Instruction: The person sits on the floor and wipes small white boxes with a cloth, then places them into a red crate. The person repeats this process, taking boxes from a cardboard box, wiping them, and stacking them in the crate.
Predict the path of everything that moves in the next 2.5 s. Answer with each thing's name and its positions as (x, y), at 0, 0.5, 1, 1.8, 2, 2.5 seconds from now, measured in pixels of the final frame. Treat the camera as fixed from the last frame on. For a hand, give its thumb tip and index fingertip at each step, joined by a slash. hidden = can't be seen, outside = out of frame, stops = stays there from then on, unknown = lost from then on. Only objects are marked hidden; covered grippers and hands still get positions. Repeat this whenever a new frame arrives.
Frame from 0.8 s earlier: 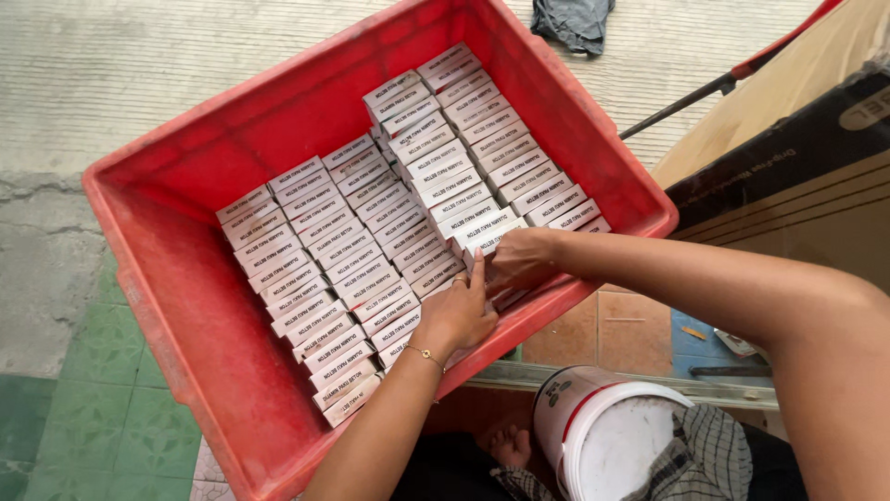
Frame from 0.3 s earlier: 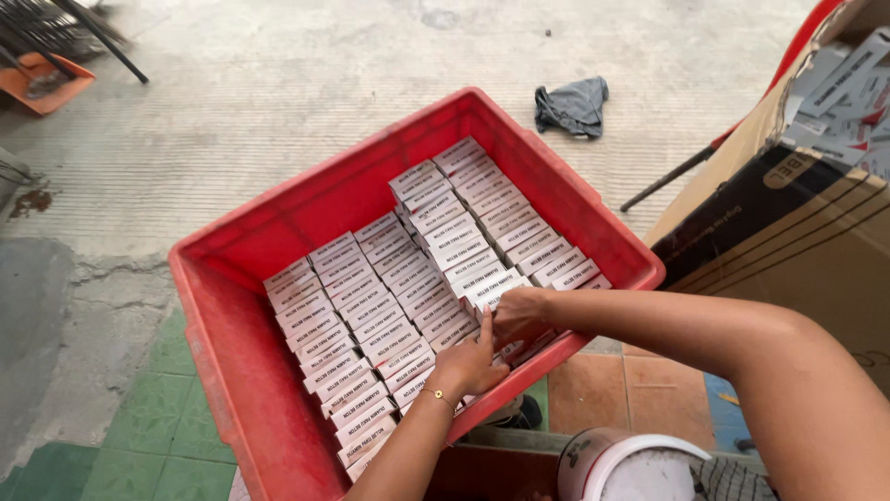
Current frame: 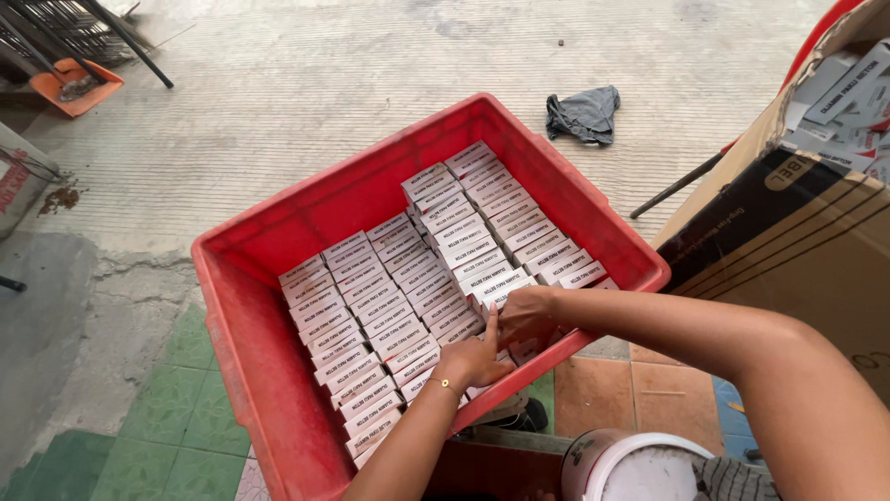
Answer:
left hand: (514, 367)/(495, 307) (512, 368)/(486, 314) (512, 364)/(483, 322) (509, 342)/(480, 333) (530, 320)/(497, 308) outside
right hand: (519, 336)/(517, 341) (523, 326)/(493, 310) (528, 331)/(502, 307) (511, 320)/(520, 297) (507, 314)/(514, 299) outside

